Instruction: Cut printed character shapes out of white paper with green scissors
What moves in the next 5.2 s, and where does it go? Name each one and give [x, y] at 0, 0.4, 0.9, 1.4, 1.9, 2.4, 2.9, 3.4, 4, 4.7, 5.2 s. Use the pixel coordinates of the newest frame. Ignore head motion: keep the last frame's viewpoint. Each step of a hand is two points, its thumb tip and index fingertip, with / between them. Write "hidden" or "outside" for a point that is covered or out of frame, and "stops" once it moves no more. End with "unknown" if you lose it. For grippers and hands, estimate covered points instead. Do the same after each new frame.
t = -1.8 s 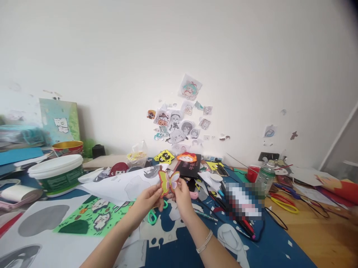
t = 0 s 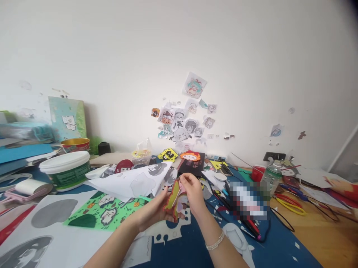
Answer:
yellow and pink butterfly cutout: [174, 198] [163, 185] [166, 180] [168, 180] [165, 184] [165, 185] [161, 184] [162, 185] [163, 188] [169, 183] [264, 211]
left hand: [169, 185]/[184, 199] [163, 177]/[171, 176] [166, 184]/[170, 172] [168, 188]/[171, 172] [168, 189]/[165, 171] [166, 190]/[165, 171] [154, 176]/[165, 169] [153, 175]/[165, 170] [155, 175]/[163, 172] [157, 175]/[157, 178] [165, 180]/[163, 179]
right hand: [181, 176]/[180, 178] [179, 178]/[177, 177] [167, 188]/[173, 175] [168, 187]/[176, 174] [167, 189]/[168, 184] [168, 188]/[165, 187] [182, 178]/[177, 181] [178, 180]/[175, 188] [175, 181]/[172, 188] [185, 182]/[184, 191] [284, 222]/[281, 227]

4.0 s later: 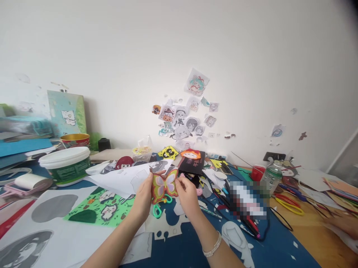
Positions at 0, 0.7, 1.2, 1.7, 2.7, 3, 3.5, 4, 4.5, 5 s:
yellow and pink butterfly cutout: [165, 185] [171, 180] [264, 210] [312, 224] [305, 221] stops
green scissors: [157, 208] [157, 208] [157, 208] [157, 208] [157, 208] [151, 203] [153, 203] [162, 189] [170, 186] [187, 182]
white paper sheet with printed characters: [130, 179] [130, 179] [130, 179] [130, 179] [130, 179] [132, 177] [136, 175] [140, 172] [140, 173] [151, 170]
left hand: [156, 173]/[164, 170] [159, 172]/[158, 176] [166, 178]/[163, 176] [167, 178]/[163, 178] [155, 177]/[154, 184] [131, 172]/[128, 170] unknown
right hand: [176, 179]/[173, 186] [186, 180]/[185, 189] [284, 222]/[281, 226] [315, 226]/[303, 228] [180, 189]/[179, 189] [157, 210]/[161, 197] [159, 211]/[160, 201] [164, 193]/[164, 186] [167, 187]/[168, 187] [175, 177]/[172, 179]

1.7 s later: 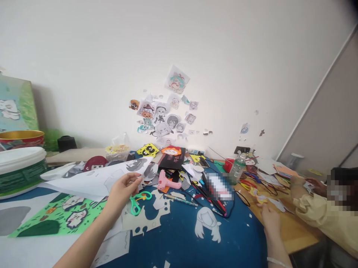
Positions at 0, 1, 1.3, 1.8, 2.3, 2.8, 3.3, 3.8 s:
green scissors: [136, 201] [136, 201] [127, 202] [129, 202] [138, 188] [145, 183] [163, 178] [175, 172]
white paper sheet with printed characters: [100, 181] [100, 181] [105, 179] [110, 176] [114, 173] [114, 174] [126, 170] [137, 178]
left hand: [144, 176]/[141, 177] [132, 177]/[131, 184] [103, 174]/[100, 173] unknown
right hand: [263, 201]/[257, 204] [160, 185]/[158, 186] [135, 209]/[139, 196] [137, 210]/[138, 200] [142, 191]/[143, 185] [145, 185]/[146, 185] [154, 175]/[151, 177] [163, 173]/[165, 166]

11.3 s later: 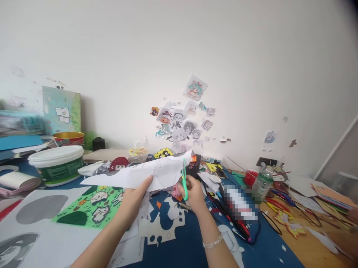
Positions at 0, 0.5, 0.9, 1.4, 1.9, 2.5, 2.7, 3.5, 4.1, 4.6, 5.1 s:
green scissors: [185, 183] [181, 186] [179, 187] [179, 189] [185, 185] [183, 183] [181, 184] [178, 184] stops
white paper sheet with printed characters: [147, 173] [144, 171] [144, 171] [145, 177] [152, 179] [153, 176] [154, 175] [152, 179] [152, 178] [158, 174] [160, 173]
left hand: [151, 177]/[147, 178] [147, 172]/[142, 170] [145, 171]/[140, 166] [147, 173]/[144, 168] [158, 180]/[158, 174] [163, 175]/[166, 172] [162, 167]/[165, 167] [168, 175]/[170, 179] [167, 176]/[168, 185] [169, 176]/[168, 183] [168, 175]/[168, 181]
right hand: [178, 184]/[178, 182] [174, 189]/[174, 185] [173, 191]/[173, 188] [173, 195]/[175, 193] [178, 188]/[179, 185] [175, 186]/[177, 184] [174, 187]/[177, 185] [171, 187]/[172, 187] [169, 190]/[169, 187] stops

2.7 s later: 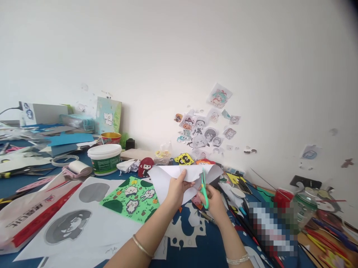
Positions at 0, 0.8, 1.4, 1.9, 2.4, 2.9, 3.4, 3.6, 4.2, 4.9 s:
white paper sheet with printed characters: [179, 177] [177, 181] [177, 180] [183, 177] stops
left hand: [187, 171]/[189, 172] [192, 180]/[193, 184] [191, 180]/[191, 189] [193, 181]/[192, 187] [192, 179]/[192, 185] [191, 177]/[189, 180] [190, 177]/[189, 184] [190, 177]/[189, 183] [191, 178]/[189, 182] [192, 179]/[189, 174]
right hand: [197, 192]/[199, 191] [195, 192]/[194, 192] [192, 194]/[192, 192] [194, 193]/[192, 192] [194, 196]/[192, 194] [194, 199]/[194, 197] [194, 199]/[193, 198] [193, 200]/[194, 198] [193, 199]/[193, 198] [195, 198]/[195, 201]

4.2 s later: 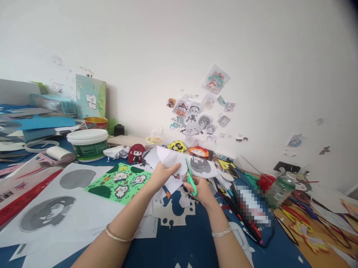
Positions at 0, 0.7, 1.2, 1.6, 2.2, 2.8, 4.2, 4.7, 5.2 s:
green scissors: [190, 179] [192, 178] [194, 178] [194, 177] [193, 178] [194, 179] [197, 177] stops
white paper sheet with printed characters: [177, 164] [176, 162] [184, 161] [184, 160] [187, 161] stops
left hand: [181, 164]/[180, 167] [182, 165]/[180, 160] [184, 166]/[181, 161] [184, 166]/[182, 160] [186, 166]/[185, 161] [180, 159]/[180, 156] stops
right hand: [183, 184]/[183, 182] [185, 182]/[185, 185] [186, 182]/[186, 182] [186, 181]/[185, 181] [185, 180]/[186, 182] [185, 181]/[185, 181] [189, 180]/[187, 174] stops

